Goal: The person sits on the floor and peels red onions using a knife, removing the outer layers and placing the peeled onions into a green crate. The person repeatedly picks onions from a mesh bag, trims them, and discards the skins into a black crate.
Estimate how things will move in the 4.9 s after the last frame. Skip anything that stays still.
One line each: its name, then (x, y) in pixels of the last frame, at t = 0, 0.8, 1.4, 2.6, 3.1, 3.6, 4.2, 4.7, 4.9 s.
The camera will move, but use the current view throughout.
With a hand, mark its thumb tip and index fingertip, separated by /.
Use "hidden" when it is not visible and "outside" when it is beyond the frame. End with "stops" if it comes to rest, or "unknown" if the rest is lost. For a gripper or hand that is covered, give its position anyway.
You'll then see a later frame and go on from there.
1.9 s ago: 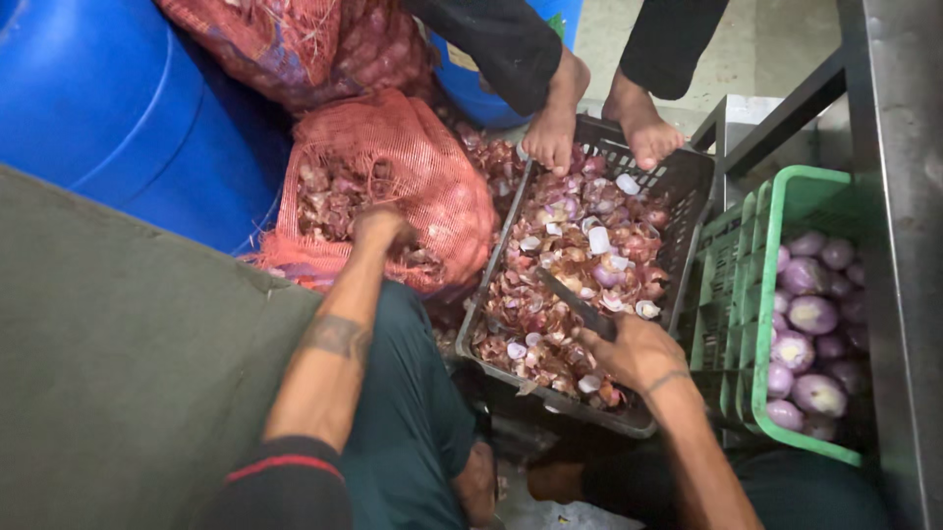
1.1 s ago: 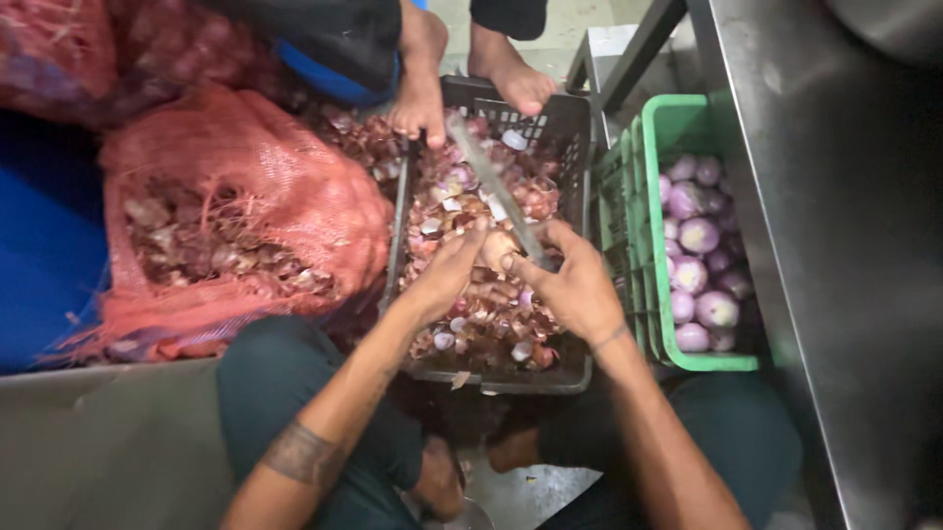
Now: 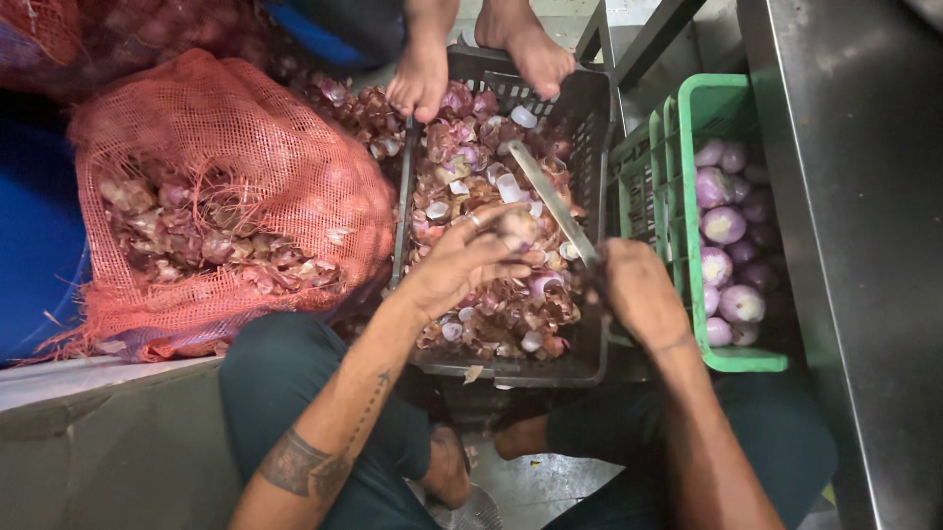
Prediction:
long steel knife: (561, 215) (526, 191) (515, 187) (525, 172) (542, 166) (542, 169) (542, 158) (537, 154) (549, 152)
red onion: (514, 230) (534, 248) (529, 235) (520, 227) (491, 197) (527, 225) (539, 238) (534, 229) (508, 214)
left hand: (513, 243)/(525, 205) (524, 258)/(539, 221) (525, 247)/(535, 219) (531, 248)/(513, 216) (474, 208)/(481, 197) (506, 237)/(530, 207) (526, 260)/(547, 222) (535, 254)/(527, 200) (518, 233)/(507, 189)
right hand: (598, 252)/(586, 254) (533, 279)/(561, 252) (533, 263)/(554, 265) (554, 237)/(562, 264) (586, 223)/(593, 265) (541, 253)/(551, 244) (543, 249)/(555, 243) (563, 235)/(551, 266) (583, 230)/(571, 272)

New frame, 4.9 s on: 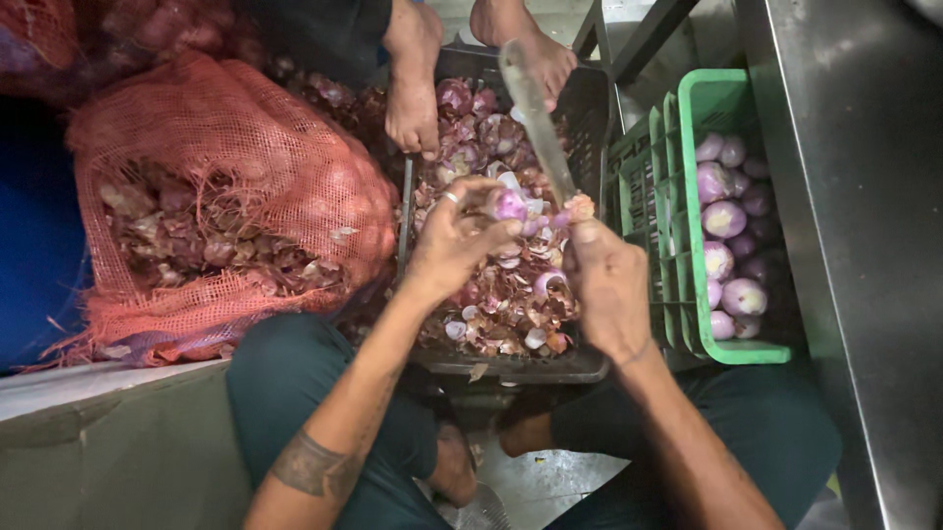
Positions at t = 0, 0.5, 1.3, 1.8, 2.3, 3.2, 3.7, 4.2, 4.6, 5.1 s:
long steel knife: (547, 144) (516, 175) (520, 164) (559, 152) (545, 164) (520, 175) (555, 159) (650, 140) (602, 159) (538, 161)
red onion: (507, 208) (523, 224) (524, 236) (520, 235) (525, 237) (525, 245) (520, 235) (518, 226) (522, 219) (530, 234)
left hand: (517, 227)/(505, 182) (516, 238)/(526, 200) (518, 241)/(529, 209) (538, 269)/(529, 212) (514, 232)/(513, 210) (521, 252)/(535, 226) (526, 248)/(533, 202) (502, 229)/(519, 197) (501, 235)/(509, 172) (504, 251)/(515, 171)
right hand: (582, 223)/(570, 266) (531, 252)/(565, 237) (546, 235)/(549, 273) (553, 240)/(551, 242) (542, 250)/(548, 244) (554, 254)/(549, 241) (558, 243)/(563, 250) (613, 213)/(617, 219) (608, 220)/(590, 233) (566, 231)/(563, 268)

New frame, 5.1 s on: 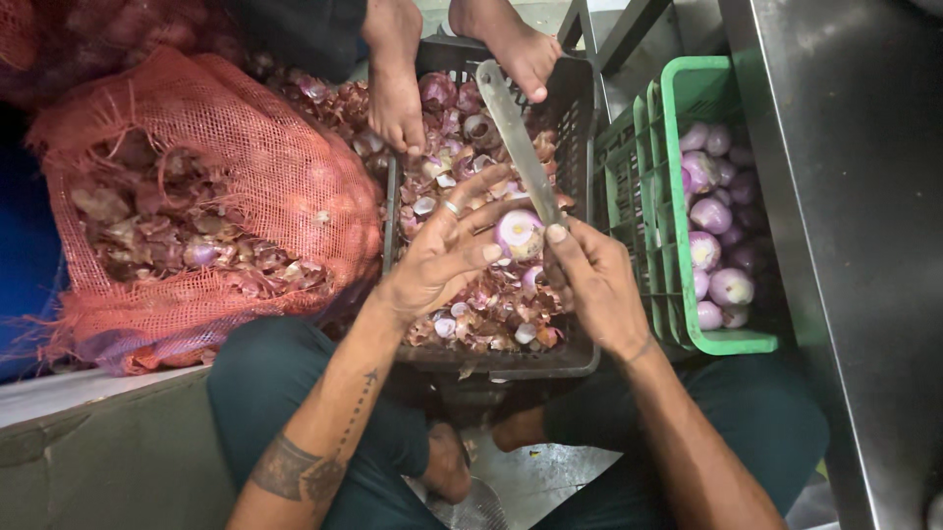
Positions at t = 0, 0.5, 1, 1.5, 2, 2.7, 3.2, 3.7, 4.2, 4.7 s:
long steel knife: (526, 159) (579, 158) (519, 225) (476, 273) (485, 260) (509, 169) (528, 161) (527, 167) (608, 130) (503, 181)
red onion: (519, 234) (493, 200) (674, 198) hidden hidden hidden hidden hidden hidden hidden
pinkish red onion: hidden hidden hidden hidden hidden (463, 205) (489, 220) (499, 219) (505, 238) (513, 252)
left hand: (492, 252)/(503, 170) (478, 211)/(464, 151) (672, 219)/(678, 124) (189, 179)/(175, 173) (226, 195)/(194, 211) (436, 192)/(471, 206) (468, 205)/(501, 223) (471, 207)/(506, 217) (495, 241)/(516, 224) (494, 223)/(526, 249)
right hand: (555, 231)/(553, 268) (608, 214)/(593, 258) (518, 316)/(510, 285) (496, 307)/(520, 304) (498, 295)/(529, 281) (507, 251)/(525, 235) (527, 237)/(542, 239) (528, 242)/(538, 247) (581, 215)/(583, 229) (523, 258)/(531, 233)

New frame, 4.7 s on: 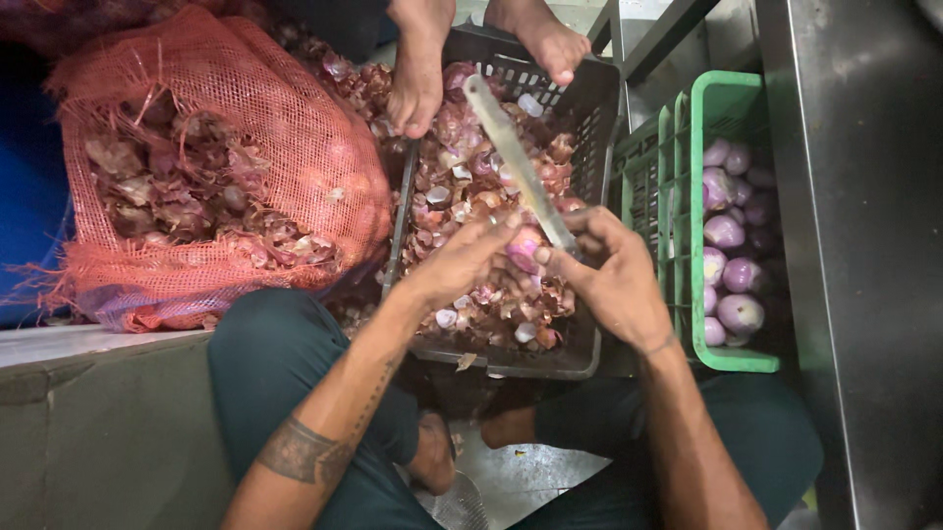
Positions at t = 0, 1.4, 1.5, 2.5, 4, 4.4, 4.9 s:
long steel knife: (526, 177) (543, 173) (534, 175) (552, 166) (529, 162) (567, 163) (516, 183)
pinkish red onion: (526, 249) (531, 251) (533, 257) (525, 225) (528, 224) (515, 204) (523, 250)
left hand: (511, 218)/(538, 248) (532, 286)/(532, 218) (529, 288)/(538, 221) (507, 228)/(515, 200) (524, 243)/(504, 181) (515, 243)/(507, 168) (513, 282)/(537, 223)
right hand: (538, 255)/(548, 231) (545, 255)/(563, 237) (552, 244)/(560, 240) (549, 239)/(568, 252) (548, 234)/(553, 277) (568, 233)/(598, 248) (526, 287)/(563, 242)

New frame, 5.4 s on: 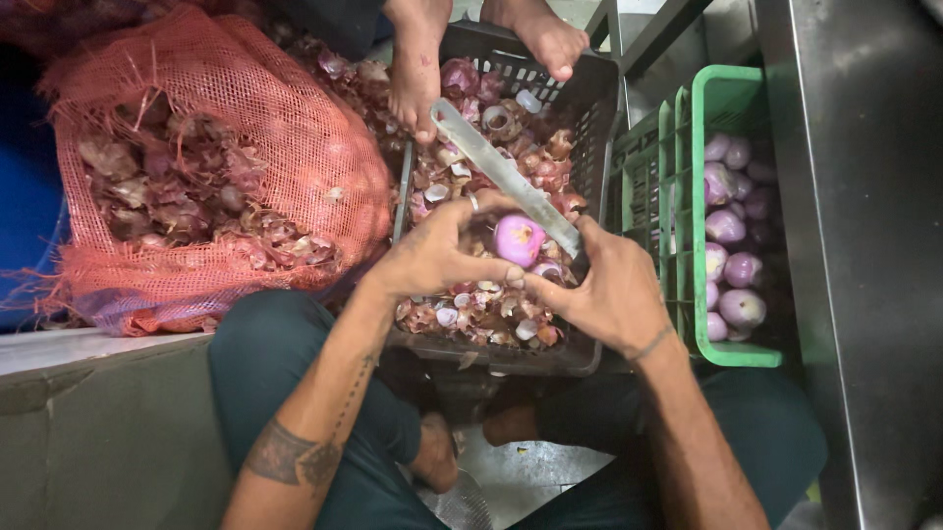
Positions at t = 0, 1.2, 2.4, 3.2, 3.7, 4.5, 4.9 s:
long steel knife: (516, 185) (502, 203) (525, 179) (502, 195) (518, 167) (528, 157) (529, 157)
pinkish red onion: (519, 240) (530, 258) (520, 239) (518, 251) (512, 219) (522, 213) (531, 216)
left hand: (515, 279)/(533, 215) (517, 289)/(539, 235) (502, 261)/(529, 207) (507, 286)/(534, 221) (502, 247)/(525, 192) (505, 234)/(523, 187) (514, 235)/(533, 196)
right hand: (523, 284)/(566, 235) (526, 283)/(542, 279) (524, 277)/(585, 242) (521, 287)/(566, 238) (517, 257)/(569, 232) (519, 247)/(562, 231) (529, 246)/(565, 222)

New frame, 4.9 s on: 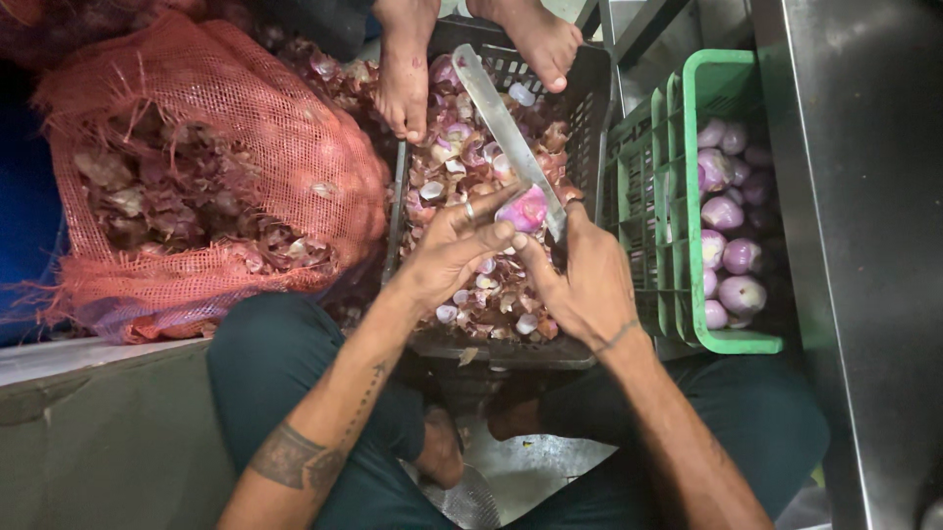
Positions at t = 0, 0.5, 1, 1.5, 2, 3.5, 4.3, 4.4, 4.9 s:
long steel knife: (516, 150) (505, 157) (541, 156) (531, 156) (508, 172) (546, 150) (483, 183) (502, 176) (594, 140)
pinkish red onion: (522, 209) (517, 200) (509, 204) (510, 204) (522, 242) (524, 216) (454, 208) (475, 209) (585, 214)
left hand: (504, 229)/(523, 189) (501, 221)/(514, 184) (501, 229)/(504, 180) (497, 215)/(496, 193) (509, 265)/(528, 212) (506, 241)/(527, 183) (528, 236)/(527, 209) (545, 227)/(543, 198) (550, 222)/(565, 184)
right hand: (519, 239)/(556, 214) (518, 230)/(554, 251) (531, 240)/(577, 237) (519, 246)/(562, 235) (520, 274)/(558, 214) (560, 231)/(573, 230) (520, 256)/(529, 214) (508, 269)/(505, 227) (618, 227)/(590, 221)

